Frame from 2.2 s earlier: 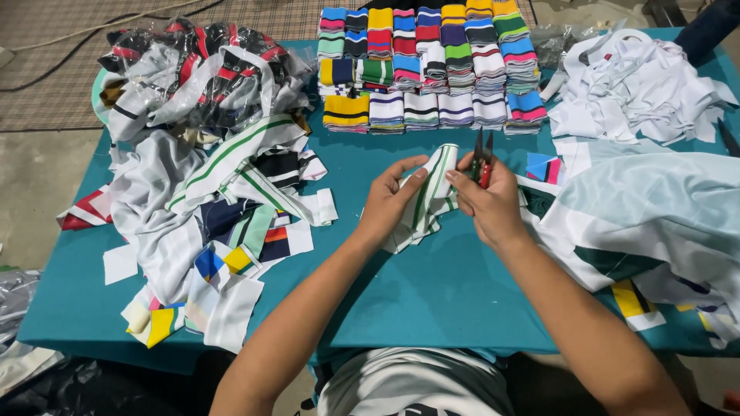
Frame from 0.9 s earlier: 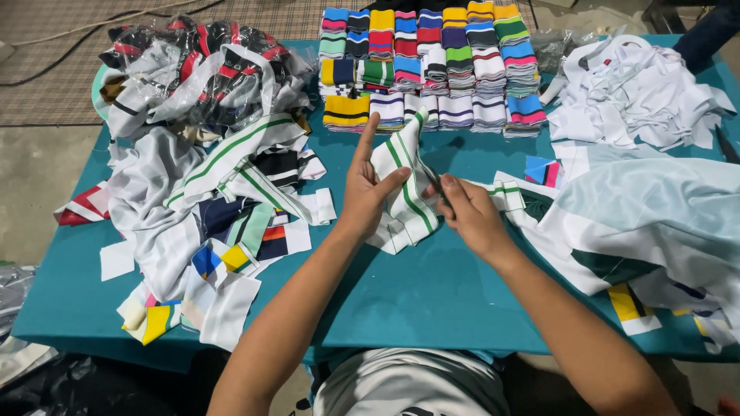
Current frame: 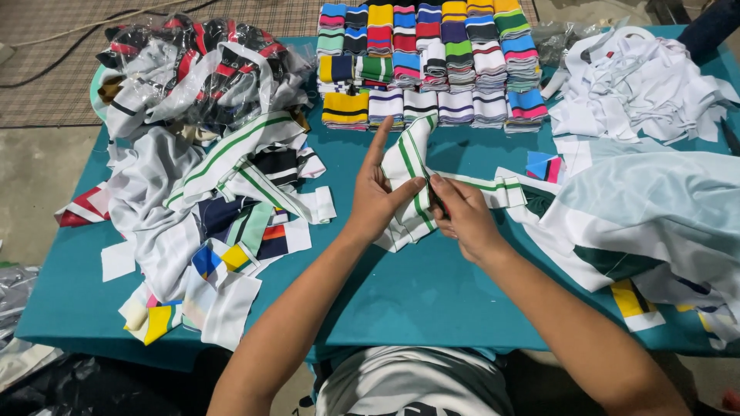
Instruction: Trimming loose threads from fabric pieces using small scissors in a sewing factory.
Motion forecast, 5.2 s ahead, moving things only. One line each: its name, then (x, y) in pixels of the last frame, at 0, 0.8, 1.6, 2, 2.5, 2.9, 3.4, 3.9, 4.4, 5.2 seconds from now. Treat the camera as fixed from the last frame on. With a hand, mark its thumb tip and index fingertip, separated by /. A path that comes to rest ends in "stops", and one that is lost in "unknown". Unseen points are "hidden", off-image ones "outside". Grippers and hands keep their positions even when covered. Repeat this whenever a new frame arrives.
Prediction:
white fabric strip with green stripes: (408, 183) (415, 185) (413, 183) (416, 185) (417, 186) (417, 185) stops
left hand: (421, 180)/(385, 114) (419, 177)/(408, 131) (426, 181)/(413, 137) (426, 184)/(414, 138) (428, 186)/(415, 139) (428, 187)/(415, 138) (431, 188)/(415, 139) (435, 191)/(421, 141) (436, 194)/(425, 141) (441, 197)/(426, 139)

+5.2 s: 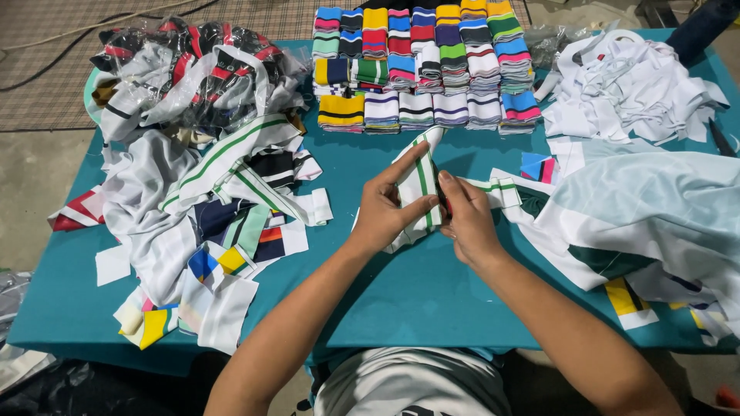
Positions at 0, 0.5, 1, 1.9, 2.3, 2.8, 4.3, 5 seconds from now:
red-handled thread snips: (442, 194) (445, 194) (446, 194) (454, 194) (455, 193) (457, 189) stops
left hand: (437, 198)/(422, 141) (440, 204)/(426, 141) (446, 207)/(430, 144) (448, 212)/(437, 148) (447, 212)/(437, 146) (449, 212)/(442, 145) (448, 213)/(447, 156) (445, 212)/(445, 151)
right hand: (441, 171)/(439, 206) (444, 170)/(440, 206) (443, 165)/(440, 203) (452, 162)/(445, 197) (455, 163)/(446, 206) (458, 164)/(452, 200) (463, 161)/(447, 189) (462, 163)/(442, 193)

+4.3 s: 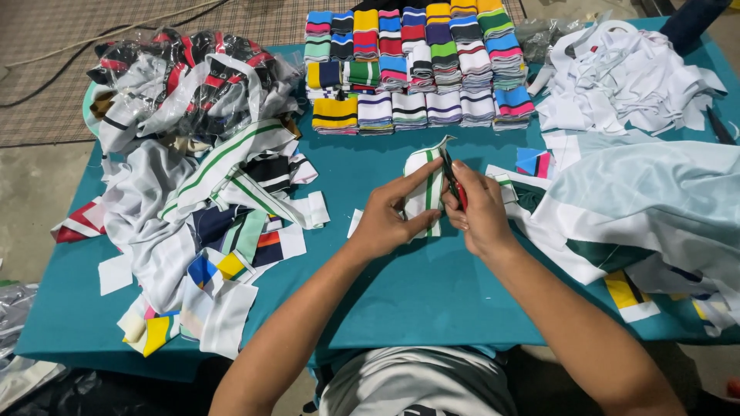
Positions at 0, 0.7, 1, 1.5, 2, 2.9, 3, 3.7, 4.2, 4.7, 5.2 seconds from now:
red-handled thread snips: (454, 183) (456, 188) (458, 178) (459, 179) (459, 181) (466, 176) (469, 169) (513, 130) (469, 160) (490, 143) (485, 143)
white fabric strip with green stripes: (423, 191) (425, 192) (429, 196) (429, 196) (429, 195) (425, 192) (414, 196) (395, 209) (407, 197) (424, 188) (227, 174)
left hand: (442, 212)/(438, 156) (438, 211)/(435, 151) (439, 215)/(439, 161) (442, 215)/(441, 158) (442, 212)/(440, 156) (434, 199)/(431, 148) (415, 184)/(409, 142) (402, 186)/(404, 178) (410, 179)/(394, 135) (386, 175)/(400, 160) (177, 119)/(184, 108)
right hand: (455, 159)/(441, 188) (455, 162)/(436, 192) (465, 156)/(442, 185) (465, 157)/(442, 185) (463, 160)/(443, 188) (471, 153)/(451, 181) (476, 149)/(453, 173) (497, 134)/(496, 146) (444, 182)/(442, 171) (464, 152)/(464, 152) (464, 150)/(462, 150)

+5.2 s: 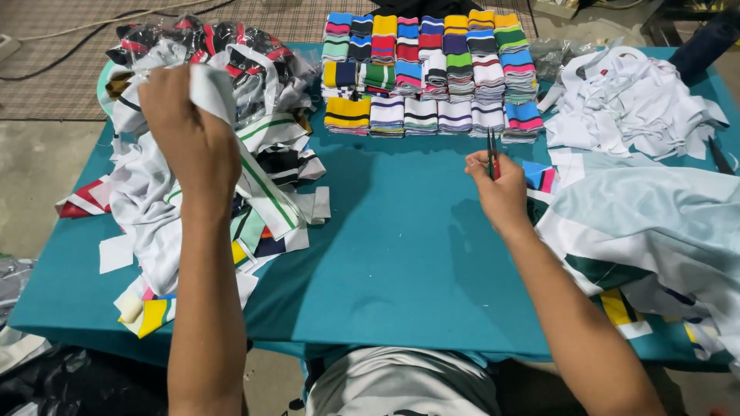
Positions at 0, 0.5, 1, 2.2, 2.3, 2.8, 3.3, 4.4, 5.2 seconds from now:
red-handled thread snips: (493, 155) (481, 162) (536, 156) (440, 205) (437, 209) (478, 189) (534, 150) (563, 133) (582, 136)
white fabric strip with green stripes: (245, 162) (239, 191) (240, 181) stops
green pinstriped fabric panel with pale back: (643, 229) (643, 229) (643, 229) (578, 231) (537, 219) (454, 190) (449, 191) (458, 186) (441, 187)
left hand: (198, 104)/(206, 94) (282, 194)/(273, 162) (383, 188)/(395, 165) (405, 172)/(410, 170) (371, 146)/(379, 144) (302, 117)/(295, 119) (373, 162)/(363, 139) (381, 181)/(381, 181) (330, 136)/(330, 146)
right hand: (471, 159)/(469, 160) (463, 166)/(460, 166) (510, 165)/(523, 157) (421, 217)/(431, 175) (427, 221)/(431, 182) (464, 190)/(458, 175) (503, 157)/(506, 160) (525, 152)/(527, 140) (560, 131)/(554, 136)

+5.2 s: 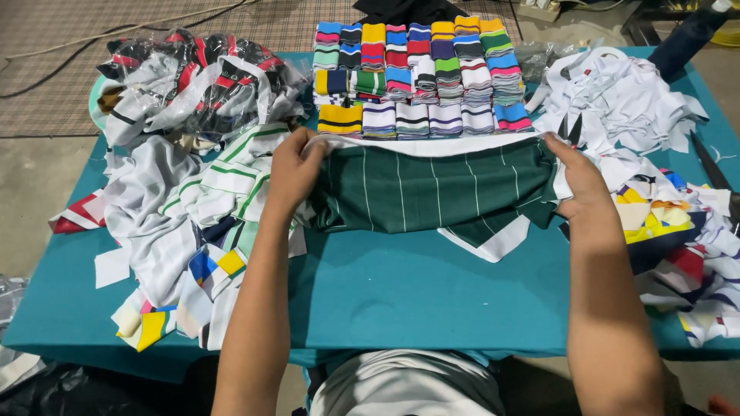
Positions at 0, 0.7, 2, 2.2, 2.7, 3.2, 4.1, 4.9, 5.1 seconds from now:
red-handled thread snips: (569, 134) (501, 187) (576, 138) (593, 132) (624, 131) (523, 181) (502, 184) (501, 190) (543, 155)
green pinstriped fabric panel with pale back: (434, 187) (420, 198) (419, 188) (422, 171) (431, 190) (423, 201) (442, 184) (453, 181) (451, 178)
left hand: (324, 142)/(323, 151) (360, 150)/(367, 148) (275, 117)/(282, 125) (260, 118)/(271, 124) (288, 118)/(290, 158) (349, 219)/(324, 189) (365, 184)/(363, 185) (370, 186)/(364, 188) (360, 170)/(354, 167)
right hand: (547, 130)/(542, 134) (479, 219)/(475, 178) (543, 151)/(553, 145) (562, 140)/(570, 137) (586, 134)/(590, 130) (513, 196)/(508, 181) (495, 191)/(489, 179) (481, 197)/(476, 189) (533, 168)/(516, 166)

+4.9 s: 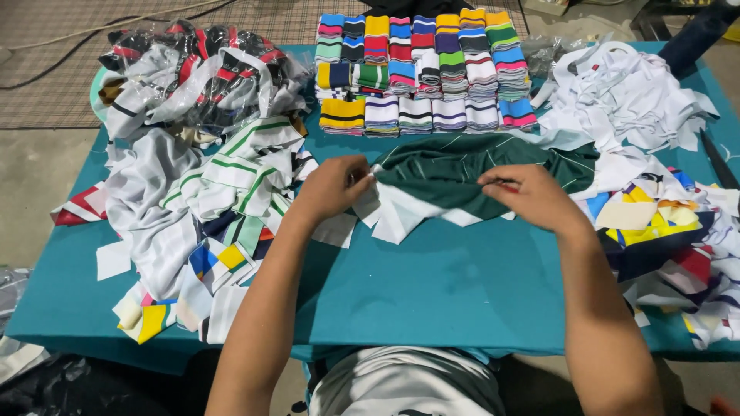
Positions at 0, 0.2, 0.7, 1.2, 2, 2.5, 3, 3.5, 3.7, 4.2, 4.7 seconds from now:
red-handled thread snips: (505, 185) (549, 150) (436, 202) (587, 150) (468, 179) (498, 168) (482, 172) (498, 207) (520, 207) (487, 181) (455, 191)
green pinstriped fabric panel with pale back: (457, 176) (454, 173) (475, 170) (464, 170) (462, 173) (458, 175) (461, 171) (462, 176) (447, 165) (450, 166) (448, 175)
left hand: (372, 180)/(366, 182) (362, 163)/(356, 161) (383, 156)/(375, 174) (414, 212)/(415, 182) (410, 203)/(394, 200) (397, 196)/(390, 184) (382, 145)/(389, 158) (418, 174)/(457, 194) (381, 172)/(383, 147) (332, 127)/(362, 140) (350, 143)/(388, 146)
right hand: (485, 192)/(479, 184) (538, 163)/(521, 161) (428, 193)/(417, 188) (555, 152)/(550, 143) (455, 190)/(460, 173) (486, 161)/(498, 148) (467, 164)/(459, 167) (486, 184)/(473, 196) (511, 181)/(495, 196) (474, 167)/(470, 172) (428, 204)/(431, 159)

